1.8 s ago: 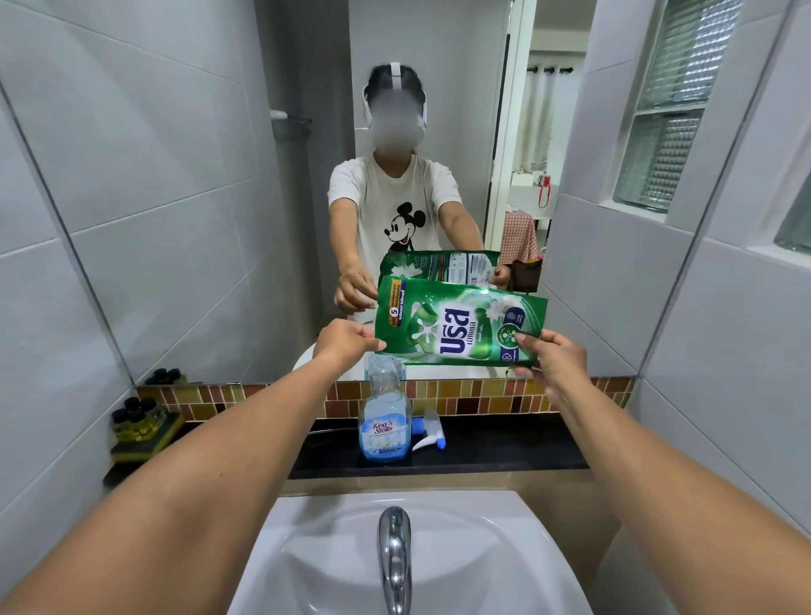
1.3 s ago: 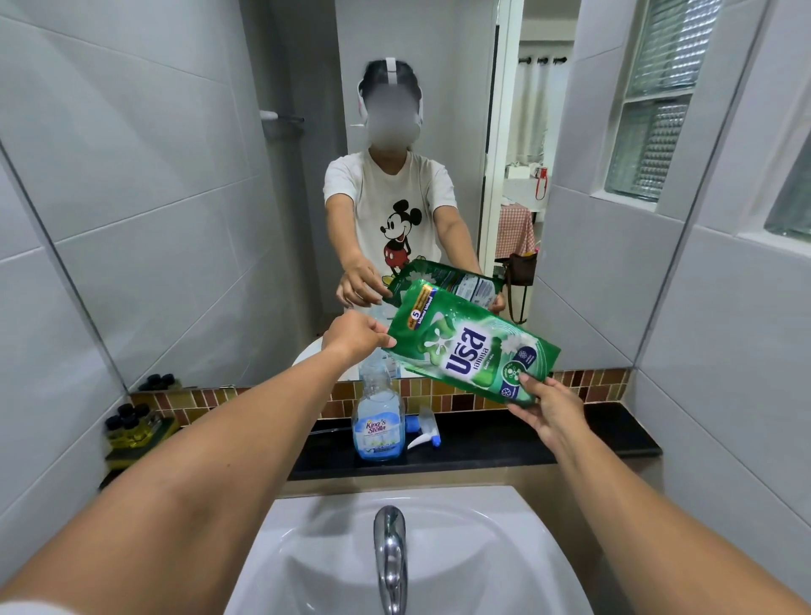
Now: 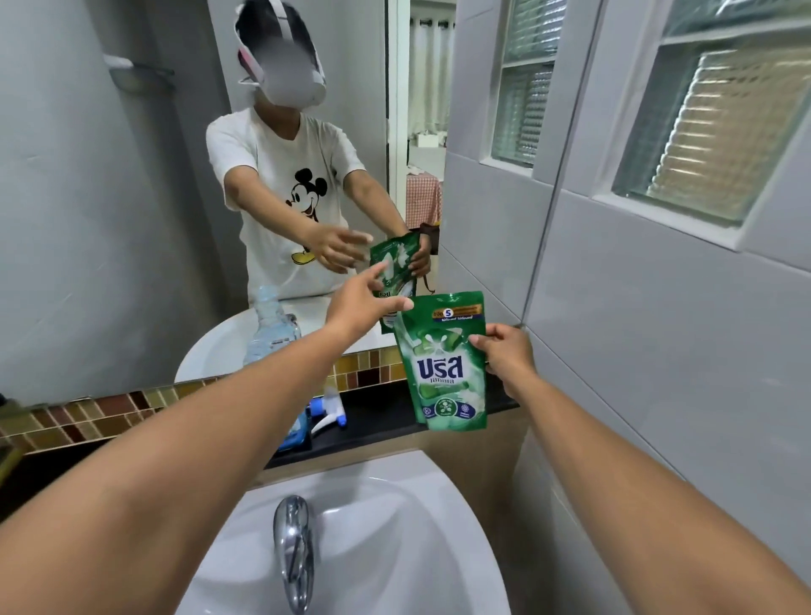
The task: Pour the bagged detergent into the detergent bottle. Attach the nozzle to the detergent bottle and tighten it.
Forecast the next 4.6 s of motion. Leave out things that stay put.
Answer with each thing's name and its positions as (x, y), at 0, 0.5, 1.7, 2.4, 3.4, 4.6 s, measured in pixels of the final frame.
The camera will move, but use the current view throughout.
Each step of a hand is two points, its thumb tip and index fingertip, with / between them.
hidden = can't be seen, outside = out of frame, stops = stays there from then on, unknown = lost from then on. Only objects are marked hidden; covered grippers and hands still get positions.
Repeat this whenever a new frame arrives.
green detergent refill pouch: (444, 361) (493, 343) (510, 339) (504, 334) stops
clear bottle with blue label: (290, 429) (290, 429) (290, 429) (290, 429) (279, 410) (239, 424)
white and blue spray nozzle: (329, 407) (329, 407) (329, 407) (329, 407) (327, 404) (344, 357)
left hand: (413, 302)/(387, 266) (448, 349)/(451, 344) (474, 332)/(467, 322) (406, 399)/(404, 395) (280, 431)/(254, 390) (243, 438)/(225, 418)
right hand: (471, 339)/(471, 338) (522, 335)/(523, 333) (536, 342)/(549, 328) (448, 398)/(454, 394) (321, 406)/(346, 390) (334, 360)/(343, 350)

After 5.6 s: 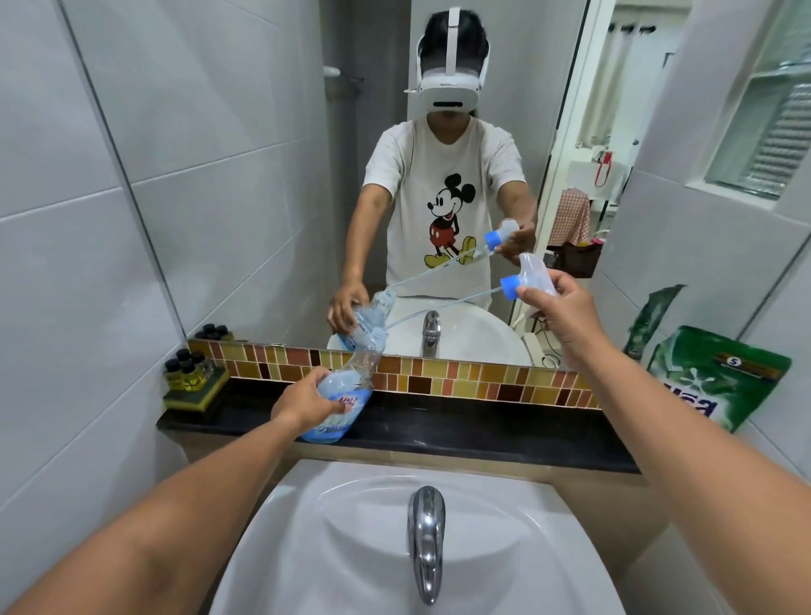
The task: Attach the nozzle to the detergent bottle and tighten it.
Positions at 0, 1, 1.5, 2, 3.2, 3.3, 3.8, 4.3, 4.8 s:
clear bottle with blue label: (342, 397) (347, 395) (378, 398) (395, 397) stops
white and blue spray nozzle: (531, 279) (517, 277) (464, 308) (458, 330) (452, 336) (448, 330) (442, 321) (444, 317) (440, 324)
left hand: (349, 405)/(334, 383) (353, 408)/(340, 381) (379, 413)/(371, 380) (396, 413)/(391, 381) stops
right hand: (520, 288)/(528, 274) (507, 288)/(515, 273) (456, 320)/(464, 303) (453, 346)/(458, 323) (443, 355)/(435, 340) (435, 349)/(437, 343) (423, 344)/(427, 336) (425, 338)/(427, 331) (424, 344)/(422, 337)

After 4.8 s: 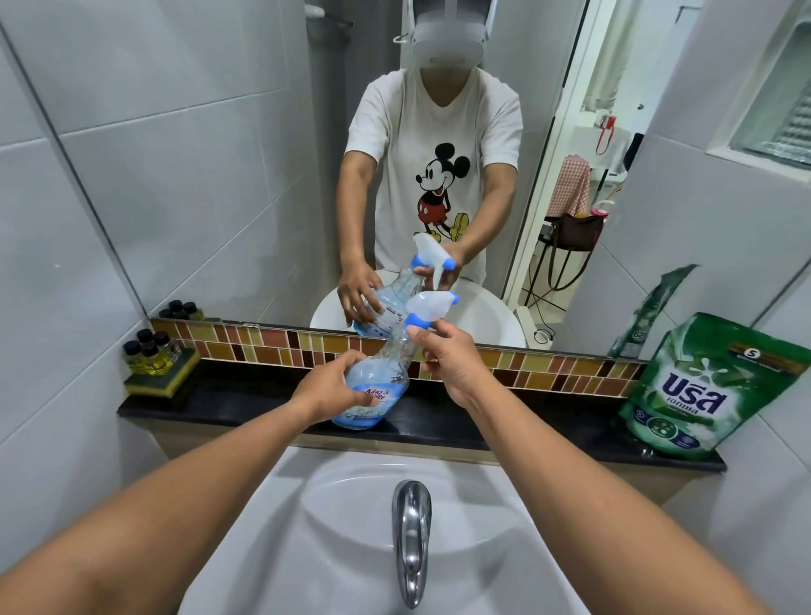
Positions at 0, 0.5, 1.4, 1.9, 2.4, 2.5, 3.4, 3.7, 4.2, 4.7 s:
clear bottle with blue label: (376, 385) (397, 390) (403, 388) stops
white and blue spray nozzle: (430, 307) (450, 306) (457, 304) (458, 304) (458, 304) (460, 305) (451, 299) stops
left hand: (379, 402)/(370, 369) (400, 402)/(390, 369) (408, 399)/(396, 366) (408, 400)/(394, 365) (408, 398)/(396, 363) (409, 398)/(396, 362) (410, 396)/(395, 358) (407, 398)/(394, 361) (411, 400)/(397, 364) (410, 400)/(397, 368)
right hand: (411, 329)/(410, 321) (426, 323)/(428, 321) (436, 317)/(436, 311) (433, 316)/(433, 313) (435, 318)/(433, 314) (433, 318)/(432, 314) (430, 314)/(427, 313) stops

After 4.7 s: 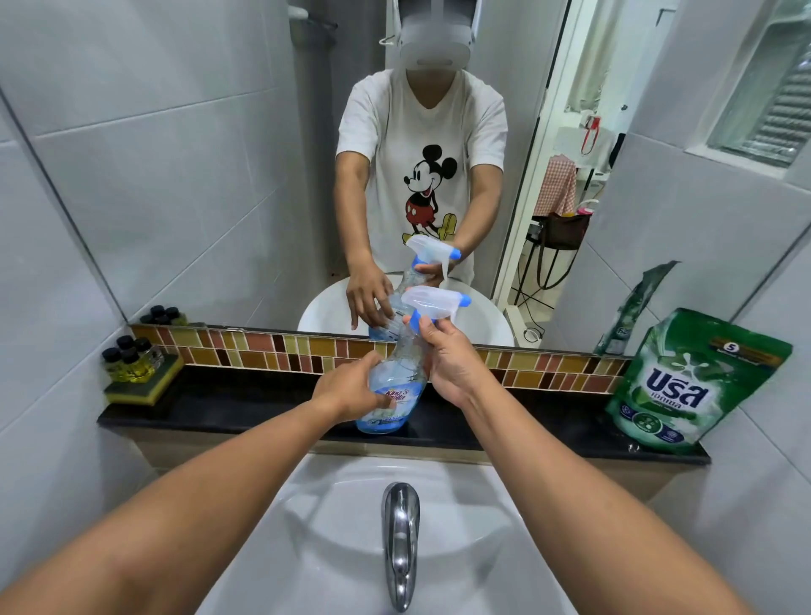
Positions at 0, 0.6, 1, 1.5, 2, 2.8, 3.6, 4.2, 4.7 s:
clear bottle with blue label: (394, 389) (401, 389) (404, 388) (407, 387) (416, 394) (403, 395) (401, 397) (399, 399) (394, 400)
white and blue spray nozzle: (432, 302) (446, 302) (451, 302) (460, 306) (462, 307) (439, 300) (439, 303) (434, 305) (424, 306)
left hand: (397, 402)/(383, 369) (405, 396)/(389, 360) (406, 397)/(391, 362) (410, 401)/(392, 371) (420, 397)/(407, 362) (410, 409)/(400, 375) (402, 413)/(399, 377) (397, 415)/(400, 378) (391, 415)/(397, 381)
right hand: (414, 318)/(408, 309) (426, 315)/(423, 313) (438, 313)/(431, 314) (441, 317)/(437, 318) (445, 319)/(441, 323) (429, 324)/(436, 334) (452, 305)/(448, 296) (445, 307)/(439, 299) (436, 308)/(428, 296)

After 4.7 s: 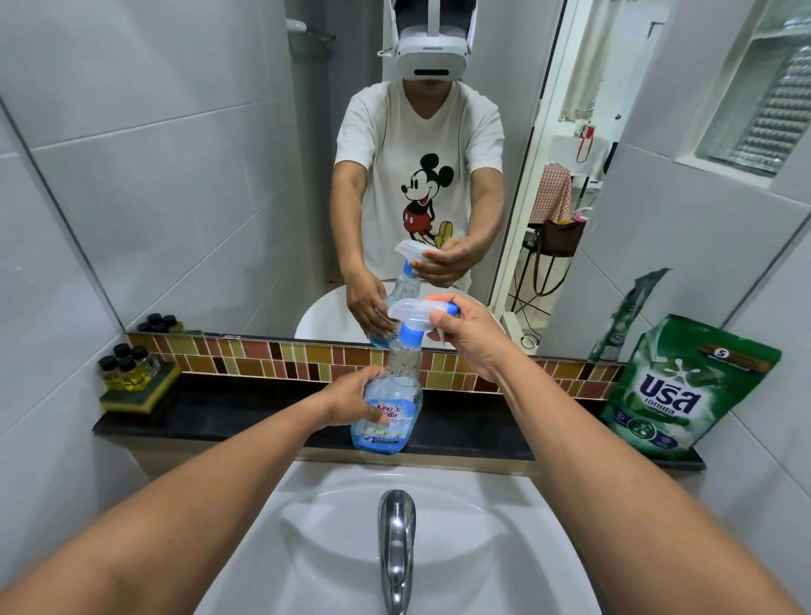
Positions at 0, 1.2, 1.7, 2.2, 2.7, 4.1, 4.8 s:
clear bottle with blue label: (390, 407) (394, 404) (401, 405) (408, 404) (398, 402) (204, 380) (194, 377)
white and blue spray nozzle: (419, 313) (421, 307) (435, 309) (440, 311) (415, 312) (197, 289) (177, 293)
left hand: (387, 422)/(393, 388) (390, 421)/(393, 383) (400, 417)/(398, 379) (408, 411)/(399, 374) (394, 418)/(393, 377) (188, 395)/(179, 359) (173, 389)/(156, 353)
right hand: (431, 315)/(423, 303) (411, 335)/(402, 342) (421, 327)/(413, 324) (421, 325)/(422, 324) (412, 383)/(409, 360) (208, 391)/(224, 365) (201, 385)/(217, 357)

